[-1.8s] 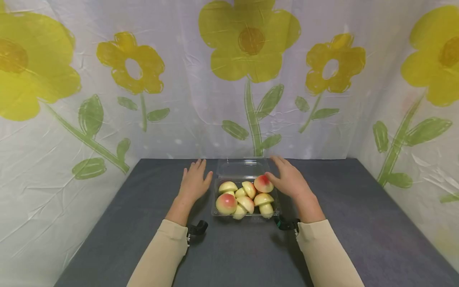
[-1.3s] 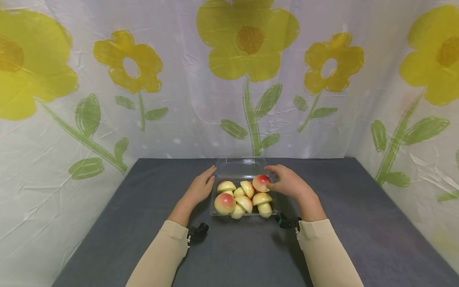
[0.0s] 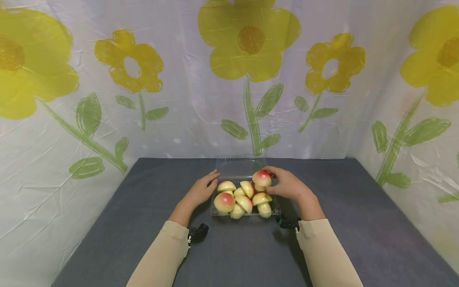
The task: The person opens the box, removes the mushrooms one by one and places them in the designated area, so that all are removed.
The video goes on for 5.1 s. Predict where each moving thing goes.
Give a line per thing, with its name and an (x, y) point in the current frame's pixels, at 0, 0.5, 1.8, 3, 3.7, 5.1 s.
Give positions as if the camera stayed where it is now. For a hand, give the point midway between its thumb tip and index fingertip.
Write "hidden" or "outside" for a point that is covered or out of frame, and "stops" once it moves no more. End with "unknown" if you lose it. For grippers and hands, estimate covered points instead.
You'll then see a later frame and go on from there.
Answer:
cream toy mushroom with red-tipped cap: (262, 180) (265, 175) (285, 171) (281, 176) stops
right hand: (259, 180) (262, 173) (282, 169) (281, 172) (282, 167) (253, 196)

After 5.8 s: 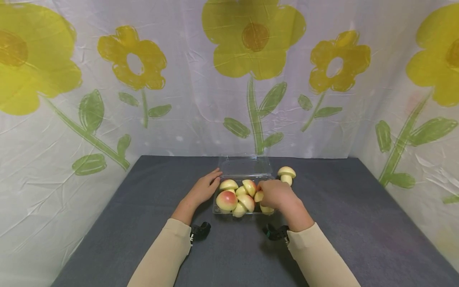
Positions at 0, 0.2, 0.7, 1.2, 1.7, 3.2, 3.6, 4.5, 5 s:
cream toy mushroom with red-tipped cap: (264, 203) (265, 198) (266, 189) (274, 183) (283, 178) (308, 169) (308, 173) (306, 177) (305, 177)
right hand: (258, 197) (260, 195) (261, 185) (268, 180) (277, 175) (304, 164) (306, 168) stops

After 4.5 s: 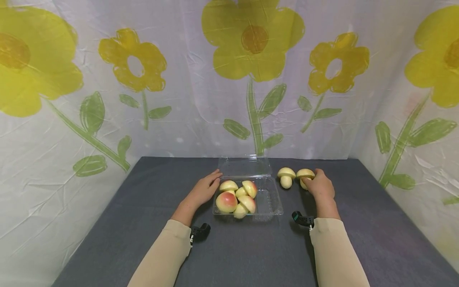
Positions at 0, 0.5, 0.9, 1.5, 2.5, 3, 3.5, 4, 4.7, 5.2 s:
cream toy mushroom with red-tipped cap: (245, 206) (245, 206) (245, 206) (245, 206) (245, 206) (242, 206) (246, 201) (254, 197) (263, 185) (270, 181)
right hand: (306, 174) (306, 171) (300, 165) (275, 168) (242, 198) (240, 203) (243, 198) (247, 192) (256, 182) (262, 178)

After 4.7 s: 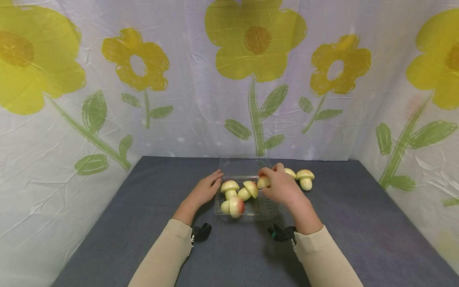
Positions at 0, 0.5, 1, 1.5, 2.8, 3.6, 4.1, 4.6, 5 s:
cream toy mushroom with red-tipped cap: (264, 185) (271, 182) (280, 177) (291, 173) (313, 172) (322, 171) (326, 171) (326, 176) (326, 179)
right hand: (258, 182) (263, 179) (272, 174) (284, 169) (309, 168) (319, 166) (324, 167) (326, 171) (326, 174)

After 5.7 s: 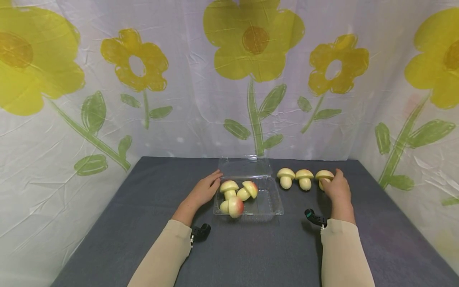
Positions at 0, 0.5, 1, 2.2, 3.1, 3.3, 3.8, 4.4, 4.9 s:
cream toy mushroom with red-tipped cap: (247, 191) (247, 191) (247, 191) (247, 191) (247, 191) (246, 191) (247, 190) (255, 184) (266, 180)
right hand: (326, 174) (320, 165) (306, 158) (260, 169) (244, 187) (243, 186) (243, 185) (249, 178) (258, 175)

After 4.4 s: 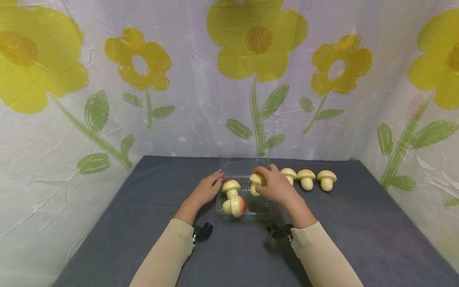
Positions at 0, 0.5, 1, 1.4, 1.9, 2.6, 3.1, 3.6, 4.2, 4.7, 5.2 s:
cream toy mushroom with red-tipped cap: (257, 183) (268, 179) (278, 178) (286, 180) (291, 186) (289, 195) stops
right hand: (251, 178) (260, 174) (272, 173) (280, 176) (286, 181) (285, 190) (284, 189) (286, 185) (279, 179) (262, 183) (239, 194)

